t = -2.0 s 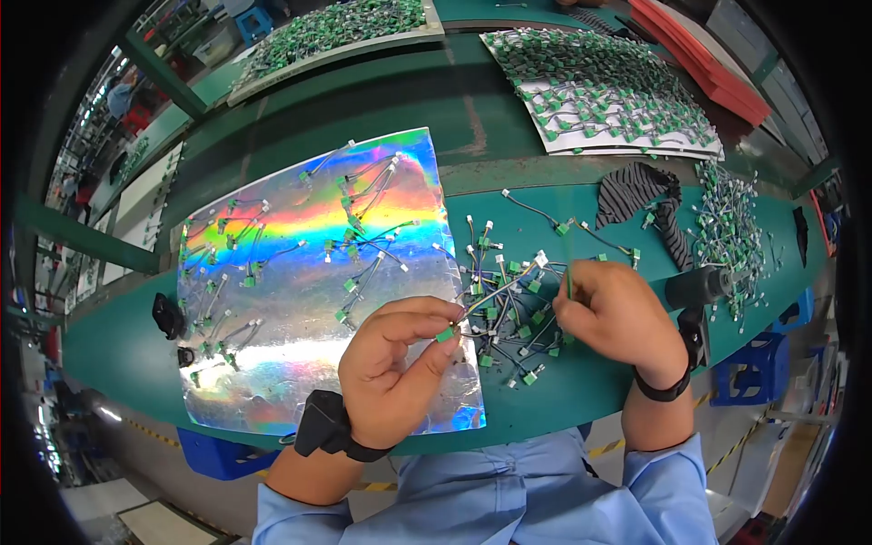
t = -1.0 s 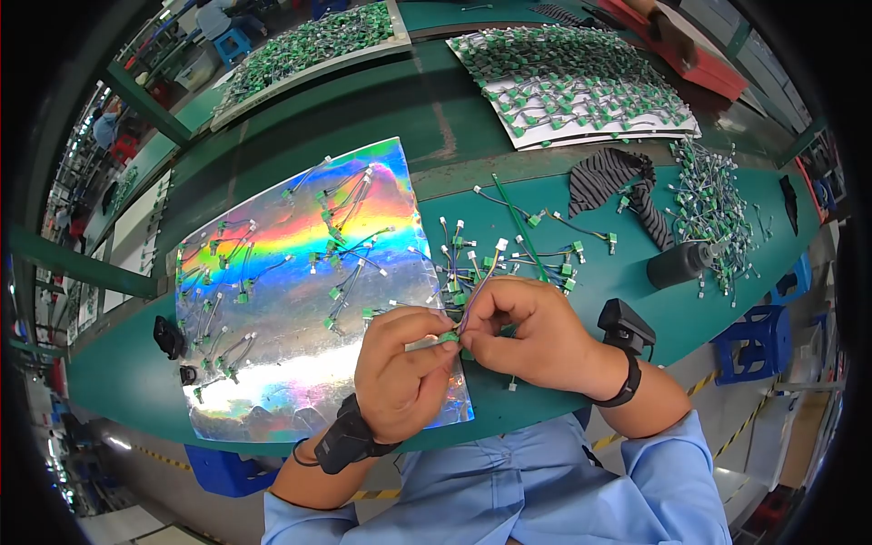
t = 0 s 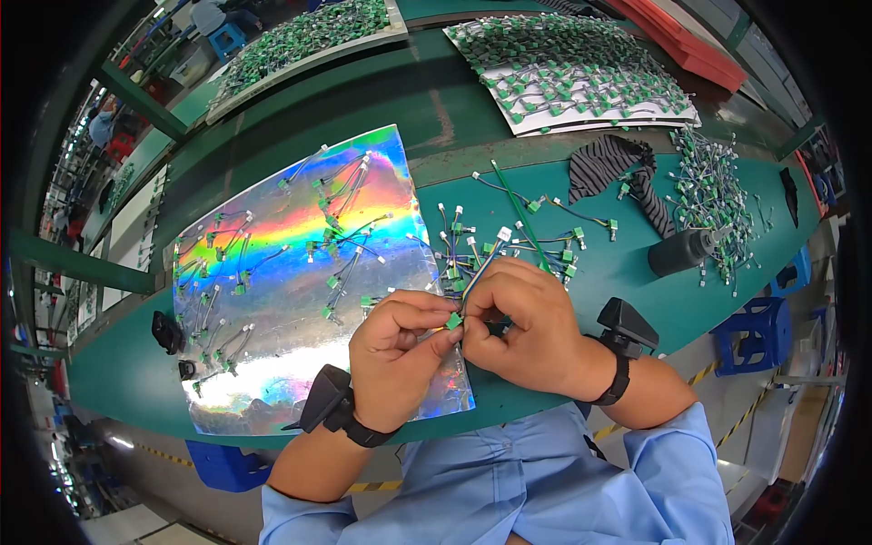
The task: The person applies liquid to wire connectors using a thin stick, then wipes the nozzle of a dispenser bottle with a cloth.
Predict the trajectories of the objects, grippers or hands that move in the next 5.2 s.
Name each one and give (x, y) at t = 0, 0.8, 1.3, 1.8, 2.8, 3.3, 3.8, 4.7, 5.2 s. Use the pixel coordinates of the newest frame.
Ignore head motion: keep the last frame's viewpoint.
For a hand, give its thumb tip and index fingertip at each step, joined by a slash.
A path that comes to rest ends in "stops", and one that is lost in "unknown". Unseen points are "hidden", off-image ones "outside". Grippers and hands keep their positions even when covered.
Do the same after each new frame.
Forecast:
green wire connector with white plug: (466, 293) (462, 296) (482, 305) (470, 297) (464, 293) (450, 296) (473, 310) (471, 309) (460, 309)
thin green stick: (519, 215) (519, 215) (519, 215) (519, 215) (519, 215) (519, 215) (542, 227) (558, 241) (564, 252)
left hand: (452, 338)/(441, 322) (450, 340)/(449, 315) (452, 338)/(461, 330) (457, 341)/(449, 318) (448, 345)/(438, 317) (456, 357)/(446, 324) (441, 359)/(443, 333) (457, 365)/(446, 327) (459, 370)/(442, 332)
right hand: (470, 320)/(484, 315) (468, 330)/(473, 318) (482, 336)/(477, 323) (478, 318)/(489, 311) (475, 321)/(477, 313) (516, 255)/(524, 247) (547, 199)/(549, 213) (549, 258)/(556, 246) (502, 318)/(501, 297)

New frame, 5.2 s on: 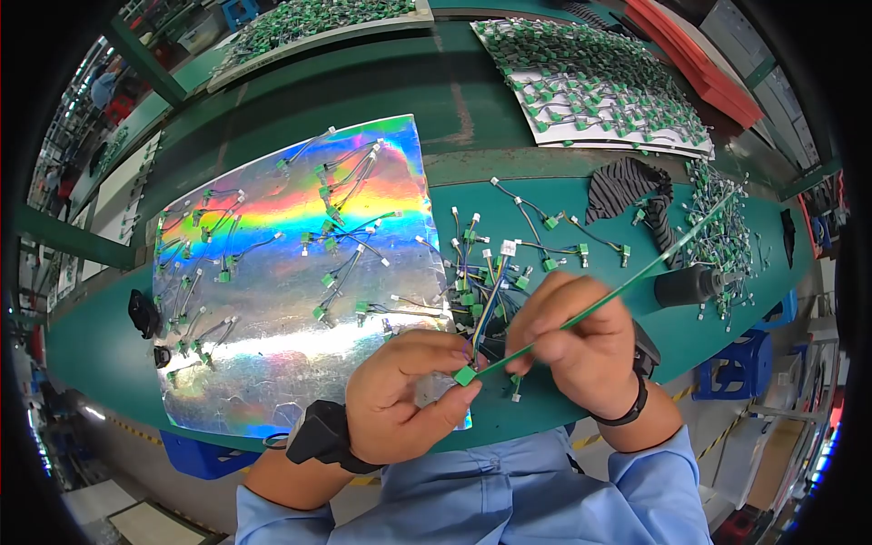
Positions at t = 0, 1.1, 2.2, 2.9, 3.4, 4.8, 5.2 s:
green wire connector with white plug: (478, 332) (492, 356) (501, 345) stops
thin green stick: (613, 294) (641, 362) (640, 356) (637, 368) (627, 373) (616, 402) (610, 410)
left hand: (470, 396)/(460, 359) (480, 399)/(483, 374) (468, 391)/(472, 351) (467, 391)/(468, 354) (469, 390)/(475, 357) stops
right hand: (533, 354)/(534, 332) (513, 390)/(521, 374) (508, 382)/(515, 366) (509, 390)/(513, 373) (502, 401)/(501, 384) (510, 391)/(498, 386) (505, 394)/(496, 378)

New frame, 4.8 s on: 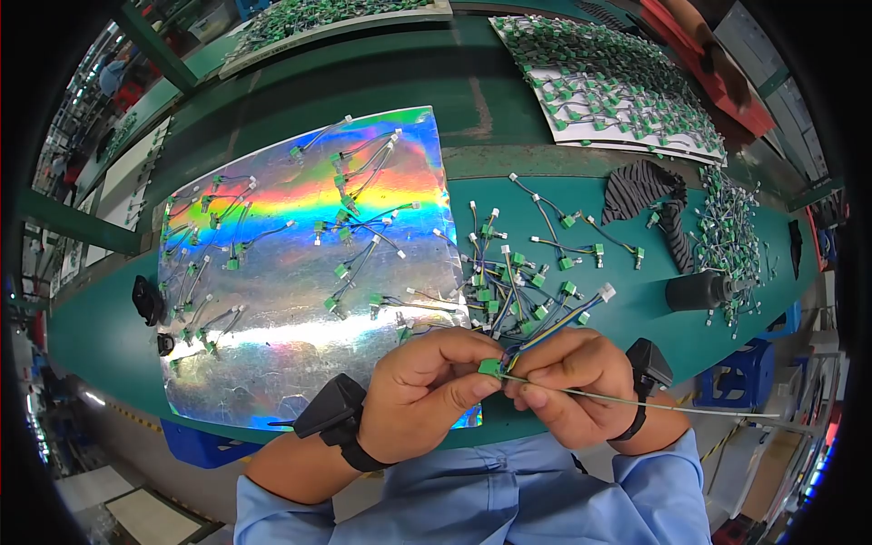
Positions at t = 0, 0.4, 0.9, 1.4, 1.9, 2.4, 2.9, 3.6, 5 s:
green wire connector with white plug: (525, 346) (524, 347) (522, 348) (517, 335) (505, 326) (516, 338) (505, 333) (517, 332) (515, 360)
thin green stick: (638, 403) (632, 412) (619, 431) (608, 430) (628, 420) (661, 380) (663, 379) (630, 401) (630, 415)
left hand: (483, 387)/(497, 358) (484, 385)/(500, 358) (485, 388)/(498, 359) (485, 386)/(493, 352) (485, 373)/(491, 349) (488, 369)/(499, 368) (482, 375)/(500, 360) (482, 373)/(483, 327) (484, 369)/(504, 360)
right hand: (530, 390)/(519, 385) (526, 393)/(518, 377) (514, 398)/(525, 379) (513, 390)/(525, 383) (511, 367)/(511, 349) (515, 375)/(526, 360) (521, 366)/(534, 354) (521, 350)/(522, 319) (519, 363)/(532, 346)

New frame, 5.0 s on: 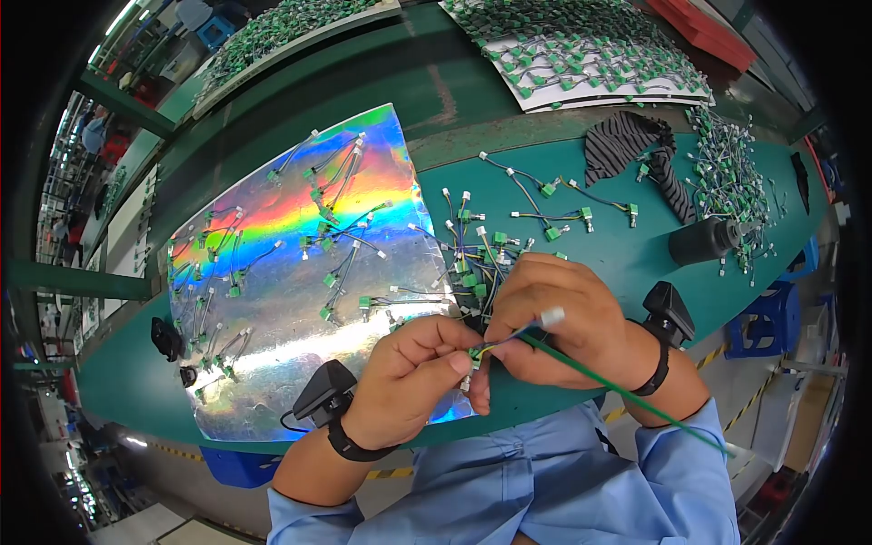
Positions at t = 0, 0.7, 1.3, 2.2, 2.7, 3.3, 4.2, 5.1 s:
green wire connector with white plug: (492, 345) (497, 316) (504, 335) (487, 324) (507, 321) (497, 326) (467, 329) (465, 344)
thin green stick: (624, 392) (667, 337) (653, 336) (635, 350) (653, 318) (643, 317) (577, 367) (568, 382)
left hand: (464, 357)/(484, 346) (478, 369)/(465, 322) (459, 386)/(473, 336) (460, 376)/(448, 331) (486, 377)/(476, 334) (470, 361)/(476, 340) (461, 350)/(458, 320) (458, 353)/(457, 329)
right hand: (497, 347)/(503, 329) (501, 340)/(517, 327) (504, 355)/(512, 341) (494, 349)/(489, 328) (500, 343)/(490, 332) (492, 350)/(476, 326) (501, 324)/(488, 299) (499, 352)/(492, 333)

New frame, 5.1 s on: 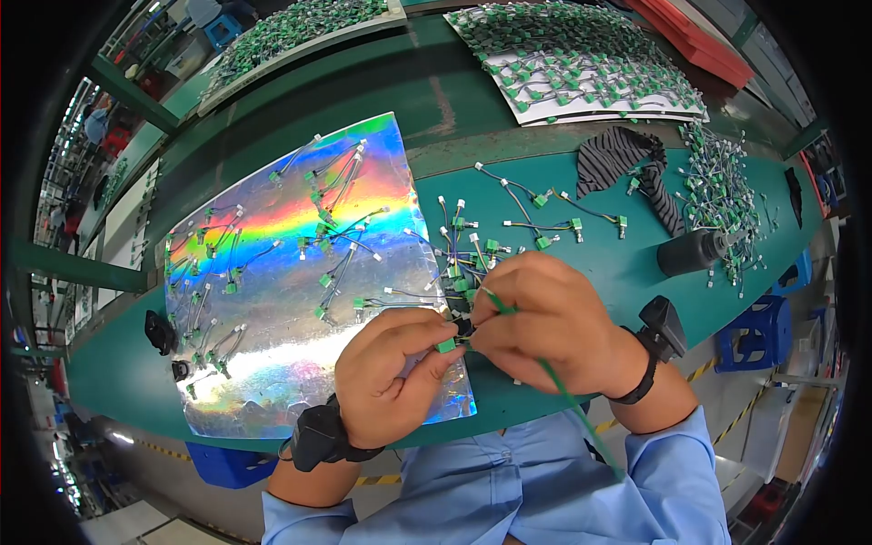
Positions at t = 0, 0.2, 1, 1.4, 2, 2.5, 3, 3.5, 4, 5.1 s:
green wire connector with white plug: (455, 342) (460, 346) (465, 349) (472, 349) (480, 362) (475, 365) (473, 367) (466, 365) (467, 351) (479, 364)
thin green stick: (555, 380) (570, 379) (570, 390) (571, 397) (606, 383) (613, 363) (599, 377) (599, 360) (574, 387) (605, 388)
left hand: (449, 352)/(448, 327) (453, 356)/(451, 334) (455, 357)/(453, 354) (456, 355)/(463, 356) (472, 366)/(465, 371) (465, 367)/(458, 376) (463, 369)/(461, 371) (453, 370)/(457, 366) (456, 360)/(459, 357) (466, 370)/(463, 373)
right hand: (488, 351)/(482, 331) (486, 346)/(481, 327) (488, 357)/(487, 343) (490, 348)/(489, 341) (496, 366)/(497, 360) (497, 369)/(493, 364) (491, 369)/(493, 360) (478, 366)/(482, 361) (494, 355)/(486, 339) (495, 367)/(495, 361)

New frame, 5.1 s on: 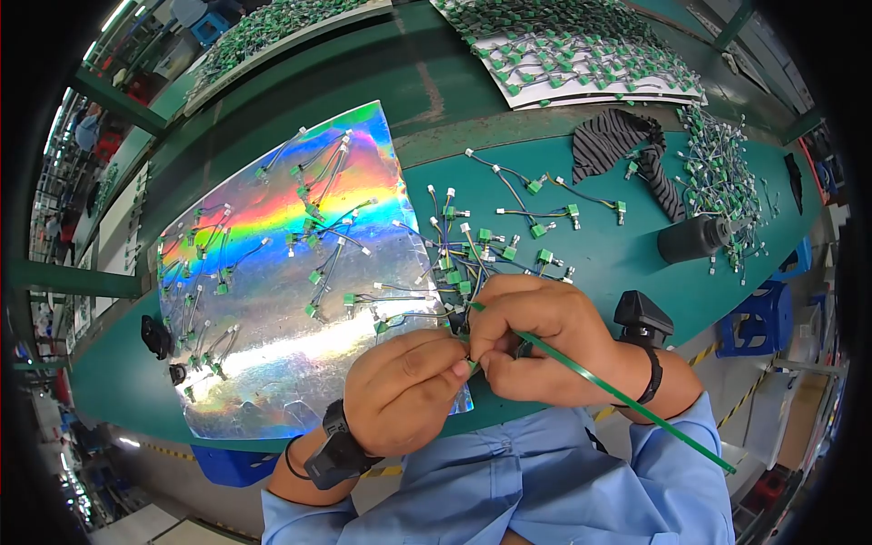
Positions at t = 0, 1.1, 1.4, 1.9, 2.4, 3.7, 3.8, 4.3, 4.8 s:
green wire connector with white plug: (471, 362) (469, 350) (461, 349) (467, 356) (462, 347) (468, 333) (466, 337) (460, 348) (469, 349)
thin green stick: (605, 387) (583, 399) (590, 386) (552, 409) (580, 390) (560, 399) (569, 395) (603, 380) (590, 397)
left hand: (459, 368)/(455, 373) (455, 363)/(454, 365) (447, 364)/(446, 361) (456, 360)/(455, 362) (446, 365)/(449, 356) (455, 356)/(447, 365) (447, 356)/(448, 359) (450, 365)/(445, 328) (458, 360)/(467, 338)
right hand: (488, 366)/(488, 360) (497, 345)/(493, 331) (486, 352)/(484, 332) (491, 350)/(480, 345) (490, 343)/(490, 328) (493, 340)/(485, 324) (492, 337)/(491, 320) (485, 348)/(481, 335) (483, 348)/(492, 334)

